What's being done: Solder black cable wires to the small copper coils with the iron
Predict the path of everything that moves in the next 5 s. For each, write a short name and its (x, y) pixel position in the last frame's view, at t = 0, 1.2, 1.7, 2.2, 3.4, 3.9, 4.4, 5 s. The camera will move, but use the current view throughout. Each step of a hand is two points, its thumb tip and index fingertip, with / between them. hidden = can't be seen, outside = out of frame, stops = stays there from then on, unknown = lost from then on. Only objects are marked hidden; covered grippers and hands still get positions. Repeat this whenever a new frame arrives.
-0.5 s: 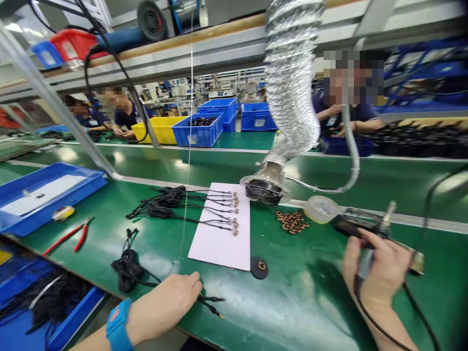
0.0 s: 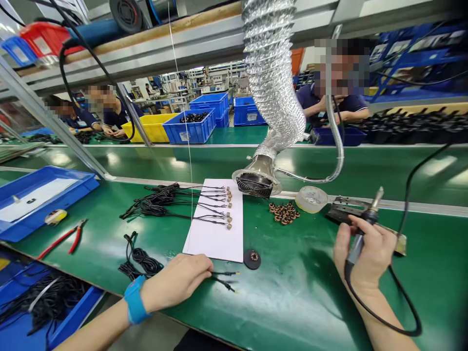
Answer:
soldering iron: (362, 234) (352, 235) (356, 238) (303, 256) (295, 255) (296, 252) (289, 257) (291, 253)
bundled black cable: (145, 261) (150, 239) (191, 256) (176, 246) (177, 258) (183, 253) stops
left hand: (208, 271)/(209, 277) (155, 240)/(160, 241) (215, 247)/(216, 249) (222, 244)/(227, 245) (268, 245)/(264, 252) (266, 242)/(263, 249) (265, 241)/(264, 247) (263, 250)/(263, 258)
right hand: (341, 228)/(351, 216) (336, 227)/(343, 216) (340, 229)/(343, 219) (286, 253)/(290, 239) (278, 248)/(283, 240) (274, 245)/(283, 238) (270, 247)/(279, 239) (275, 252)/(276, 239)

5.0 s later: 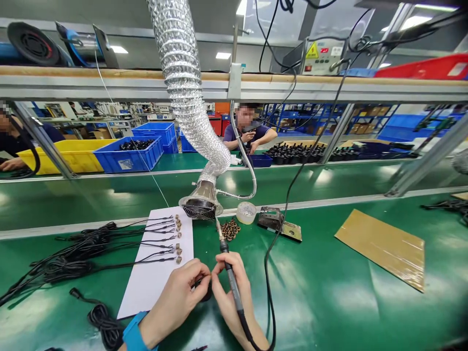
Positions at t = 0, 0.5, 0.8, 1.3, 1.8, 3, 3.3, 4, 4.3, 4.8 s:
soldering iron: (230, 270) (225, 272) (226, 276) (227, 273) (235, 284) (244, 296) (244, 296) (248, 292) (249, 292) (235, 292)
bundled black cable: (105, 322) (100, 326) (101, 326) (99, 322) (98, 329) stops
left hand: (207, 278)/(209, 286) (203, 285)/(203, 290) (208, 283)/(206, 292) (205, 277)/(204, 285) (196, 281)/(196, 287) stops
right hand: (217, 275)/(217, 262) (211, 276)/(213, 262) (215, 275)/(213, 265) (213, 275)/(215, 264) (224, 279)/(222, 265) (233, 287)/(227, 287) (231, 287)/(225, 287) (237, 282)/(231, 283) (237, 282)/(230, 283) (224, 284)/(220, 274)

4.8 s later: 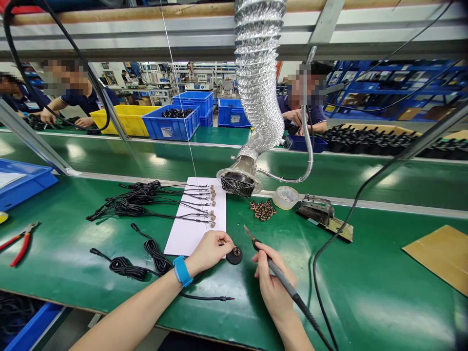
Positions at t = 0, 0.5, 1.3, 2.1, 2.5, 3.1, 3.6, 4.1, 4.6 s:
soldering iron: (272, 265) (244, 245) (244, 248) (246, 246) (245, 249) (283, 264) (278, 269) (249, 248) (249, 249)
right hand: (261, 255)/(257, 246) (241, 247)/(234, 231) (240, 249)/(235, 233) (241, 252)/(235, 235) (241, 250)/(236, 235) (269, 251)/(261, 248) (268, 257)/(259, 256) (241, 248)/(240, 233) (242, 248)/(240, 234)

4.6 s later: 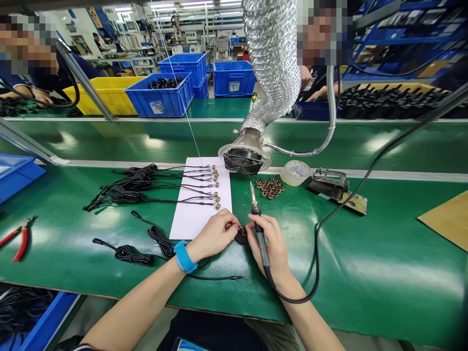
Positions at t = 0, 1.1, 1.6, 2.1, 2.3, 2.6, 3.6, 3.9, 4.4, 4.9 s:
soldering iron: (260, 231) (303, 257) (299, 258) (306, 259) (306, 259) (306, 258) (252, 232) (261, 234) (254, 236) (287, 269)
left hand: (237, 227)/(240, 231) (241, 228)/(238, 231) (240, 229)/(239, 233) (240, 229)/(239, 233) (240, 229)/(239, 232) (241, 229)/(239, 232) (246, 227)/(238, 236) (246, 231)/(240, 236) (244, 232)/(239, 235) (241, 232)/(238, 232)
right hand: (252, 231)/(249, 216) (290, 242)/(279, 242) (282, 244)/(273, 244) (291, 244)/(279, 244) (292, 243)/(279, 244) (292, 243)/(280, 243) (251, 235)/(241, 219) (253, 237)/(248, 221) (248, 238)/(245, 222) (274, 257)/(272, 248)

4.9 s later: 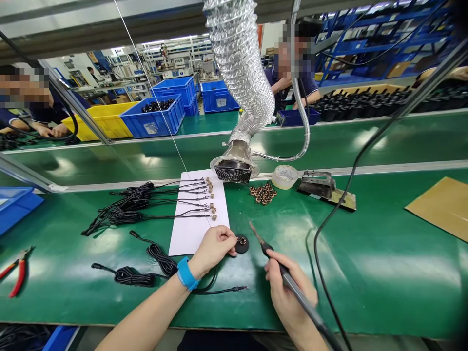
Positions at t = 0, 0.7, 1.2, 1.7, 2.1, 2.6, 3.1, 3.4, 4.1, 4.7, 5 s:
soldering iron: (284, 273) (284, 286) (285, 286) (286, 285) (289, 285) (291, 285) (277, 267) (263, 252) (257, 244) (257, 242) (273, 237)
bundled black cable: (161, 257) (163, 257) (163, 256) (162, 257) (163, 256) (163, 256) (160, 257) (159, 259) (233, 241) (229, 231) (236, 234)
small copper coil: (241, 241) (241, 241) (241, 241) (241, 241) (241, 241) (241, 241) (241, 241) (241, 241) (242, 239) (236, 229) (250, 234)
left hand: (238, 241)/(235, 241) (238, 243)/(238, 245) (240, 243)/(237, 245) (240, 242)/(238, 246) (239, 241)/(237, 245) (240, 241)/(238, 245) (240, 240)/(237, 243) (240, 238)/(237, 243) (242, 243)/(244, 241) (250, 235)/(246, 236) (254, 240)/(249, 235)
right hand: (271, 262)/(268, 253) (274, 274)/(267, 267) (276, 273)/(268, 267) (276, 272)/(268, 267) (278, 273)/(271, 268) (279, 272)/(272, 266) (266, 255)/(263, 244) (255, 254)/(255, 234) (250, 254)/(252, 234) (253, 251)/(252, 232) (257, 237)/(252, 219)

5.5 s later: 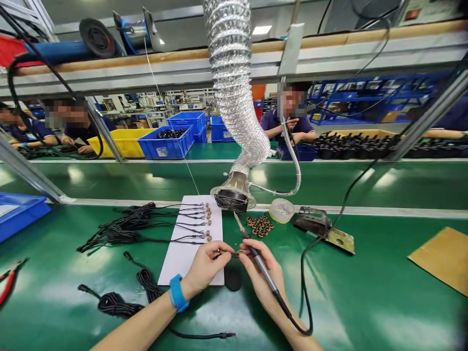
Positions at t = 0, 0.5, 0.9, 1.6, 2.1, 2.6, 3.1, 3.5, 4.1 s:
bundled black cable: (148, 283) (149, 284) (148, 284) (148, 284) (150, 285) (149, 282) (146, 282) (143, 285) (140, 288)
left hand: (233, 254)/(234, 255) (231, 259)/(229, 265) (231, 258)/(229, 268) (233, 261)/(234, 263) (233, 261)/(233, 263) (236, 263)/(234, 261) (231, 260)/(227, 266) (228, 250)/(228, 269) (232, 258)/(233, 274)

